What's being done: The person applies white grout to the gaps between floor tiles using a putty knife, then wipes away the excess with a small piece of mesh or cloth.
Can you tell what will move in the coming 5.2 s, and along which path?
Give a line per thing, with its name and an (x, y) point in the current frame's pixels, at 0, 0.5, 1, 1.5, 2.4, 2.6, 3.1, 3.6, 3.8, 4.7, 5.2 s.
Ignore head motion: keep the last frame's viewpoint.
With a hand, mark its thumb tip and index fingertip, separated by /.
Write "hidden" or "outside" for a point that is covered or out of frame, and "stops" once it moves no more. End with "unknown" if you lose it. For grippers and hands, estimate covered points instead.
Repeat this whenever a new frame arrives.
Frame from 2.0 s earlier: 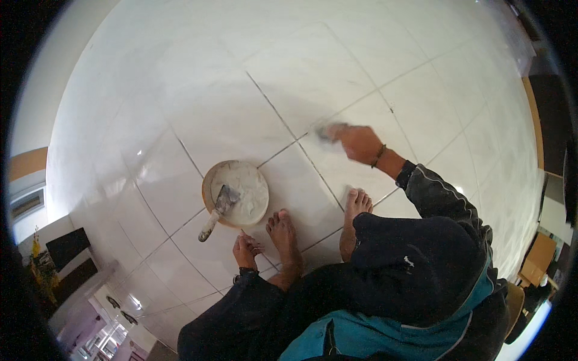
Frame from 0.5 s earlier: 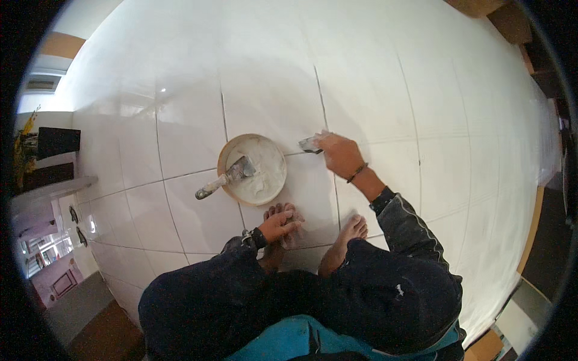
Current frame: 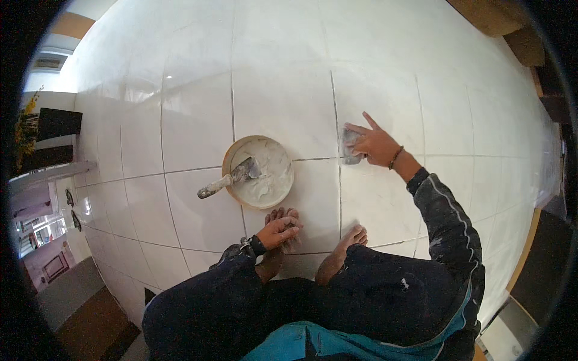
gray rectangular grout scraper: (351, 146) (343, 102) (343, 64) (355, 83) (350, 111) (332, 82) (356, 79) (350, 76) (337, 55) (335, 71) (356, 82)
left hand: (296, 229)/(300, 229) (295, 223)/(299, 220) (295, 224)/(299, 221) (294, 225)/(299, 224) (294, 224)/(298, 222) stops
right hand: (366, 151)/(353, 156) (354, 114)/(348, 101) (348, 69)/(344, 58) (372, 84)/(362, 85) (363, 113)/(348, 109) (351, 82)/(331, 81) (372, 82)/(357, 79) (362, 73)/(351, 74) (350, 61)/(336, 54) (351, 70)/(334, 68) (370, 80)/(358, 79)

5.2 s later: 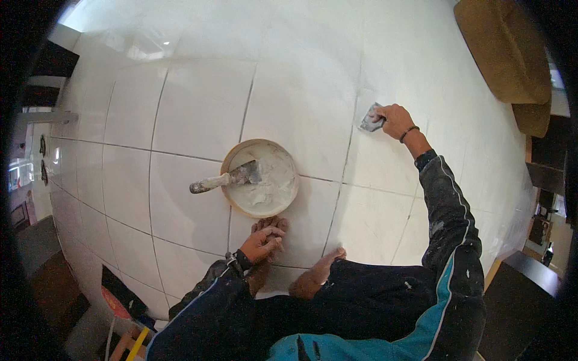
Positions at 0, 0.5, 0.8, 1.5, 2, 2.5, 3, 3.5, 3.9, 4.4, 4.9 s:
gray rectangular grout scraper: (372, 118) (356, 106) (355, 135) (350, 118) (361, 161) (367, 168) (339, 146) (355, 178) (339, 169) (369, 193) (343, 155)
right hand: (386, 121)/(375, 116) (367, 113)/(354, 103) (368, 144)/(354, 141) (364, 131)/(353, 117) (376, 166)/(363, 159) (381, 174)/(367, 174) (353, 161)/(342, 148) (365, 187)/(352, 187) (355, 176)/(343, 170) (380, 197)/(368, 193) (359, 167)/(349, 155)

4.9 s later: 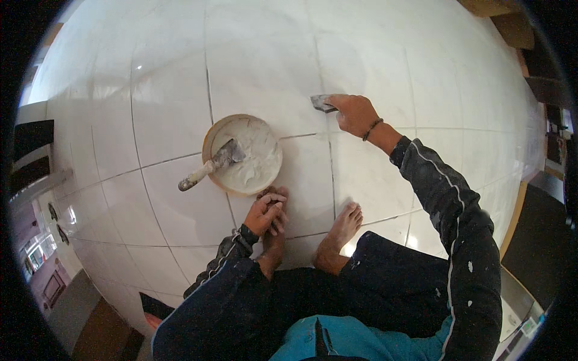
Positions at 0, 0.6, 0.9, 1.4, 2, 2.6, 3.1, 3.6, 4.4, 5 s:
gray rectangular grout scraper: (322, 103) (325, 110) (343, 122) (321, 95) (344, 153) (331, 112) (339, 104) (321, 121) (362, 137) (335, 131)
putty knife with grout-covered handle: (210, 166) (210, 166) (210, 166) (210, 166) (210, 166) (210, 166) (210, 166) (210, 166) (223, 163) (242, 166)
left hand: (279, 204)/(283, 201) (279, 204)/(283, 200) (278, 203)/(282, 200) (268, 202)/(273, 199) (269, 203)/(274, 199) (267, 203)/(271, 201) (259, 205)/(262, 200) (253, 202)/(253, 194) (216, 183)/(207, 164) (238, 185)/(223, 165)
right hand: (343, 110)/(329, 102) (342, 115)/(323, 111) (359, 125)/(342, 123) (339, 103)/(322, 92) (352, 160)/(339, 148) (351, 119)/(327, 118) (360, 109)/(343, 101) (337, 130)/(323, 125) (373, 140)/(365, 125) (335, 151)/(329, 133)

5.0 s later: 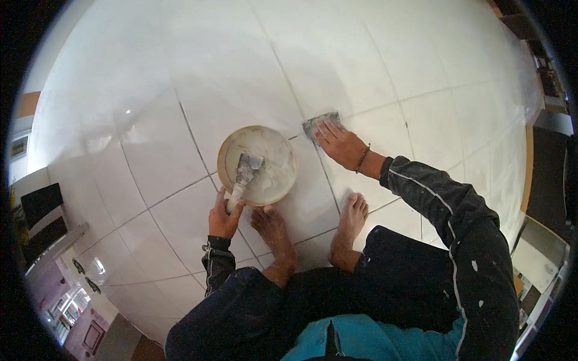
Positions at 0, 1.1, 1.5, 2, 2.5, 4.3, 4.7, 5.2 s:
gray rectangular grout scraper: (322, 126) (326, 95) (316, 115) (320, 135) (329, 144) (319, 135) (341, 160) (318, 110)
left hand: (241, 202)/(224, 187) (239, 196)/(224, 188) (240, 196)/(225, 187) (240, 196)/(225, 185) (242, 198)/(225, 186) (212, 206)/(220, 197) (217, 210)/(224, 204) (267, 227)/(274, 234)
right hand: (326, 146)/(316, 131) (340, 105)/(328, 95) (330, 126)/(320, 115) (321, 147)/(316, 134) (347, 147)/(331, 142) (334, 144)/(316, 143) (352, 165)/(341, 168) (332, 117)/(318, 108)

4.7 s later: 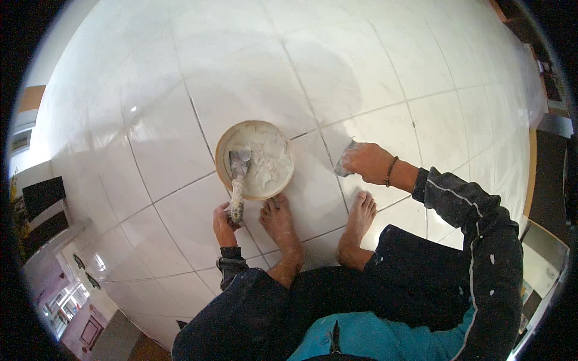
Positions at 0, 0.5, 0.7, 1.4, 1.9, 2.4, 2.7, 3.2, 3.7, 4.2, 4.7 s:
gray rectangular grout scraper: (347, 160) (325, 109) (327, 126) (334, 152) (349, 148) (325, 139) (348, 181) (348, 165) (332, 134) (321, 161) (328, 132)
putty knife with grout-covered handle: (238, 183) (240, 183) (240, 183) (240, 183) (240, 183) (240, 183) (240, 183) (240, 188) (281, 209) (278, 206) (284, 212)
left hand: (219, 208)/(226, 203) (270, 226)/(277, 234) (290, 230)/(297, 235) (289, 221)/(295, 219) (289, 217)/(294, 214) (288, 217)/(294, 213) (261, 217)/(265, 213) (243, 203)/(240, 199) (273, 223)/(286, 213) (267, 219)/(290, 212) (277, 225)/(294, 218)
right hand: (358, 165)/(347, 168) (339, 116)/(324, 107) (337, 136)/(325, 129) (350, 165)/(333, 164) (366, 155)/(352, 157) (334, 157)/(320, 144) (357, 194)/(342, 187) (358, 160)/(348, 150) (347, 141)/(341, 115) (339, 162)/(320, 155) (341, 138)/(335, 114)

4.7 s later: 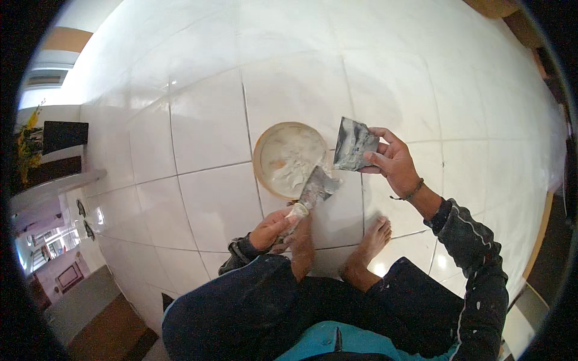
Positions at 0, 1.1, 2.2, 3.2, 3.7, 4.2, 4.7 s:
gray rectangular grout scraper: (356, 146) (353, 154) (345, 156) (381, 188) (411, 235) (401, 214) (414, 215)
putty knife with grout-covered handle: (302, 207) (270, 167) (266, 181) (249, 156) (248, 148) (265, 164) (313, 186)
round tan bowl of white grout: (291, 161) (291, 161) (291, 161) (291, 161) (305, 162) (330, 179) (376, 202)
left hand: (293, 215)/(309, 215) (267, 183)/(264, 162) (250, 188)/(263, 185) (223, 159)/(227, 154) (250, 156)/(241, 146) (277, 168)/(273, 157) (324, 196)/(322, 175)
right hand: (366, 153)/(365, 132) (363, 161)/(357, 145) (349, 156)/(349, 141) (381, 193)/(382, 176) (414, 240)/(420, 228) (404, 216)/(409, 204) (412, 225)/(418, 207)

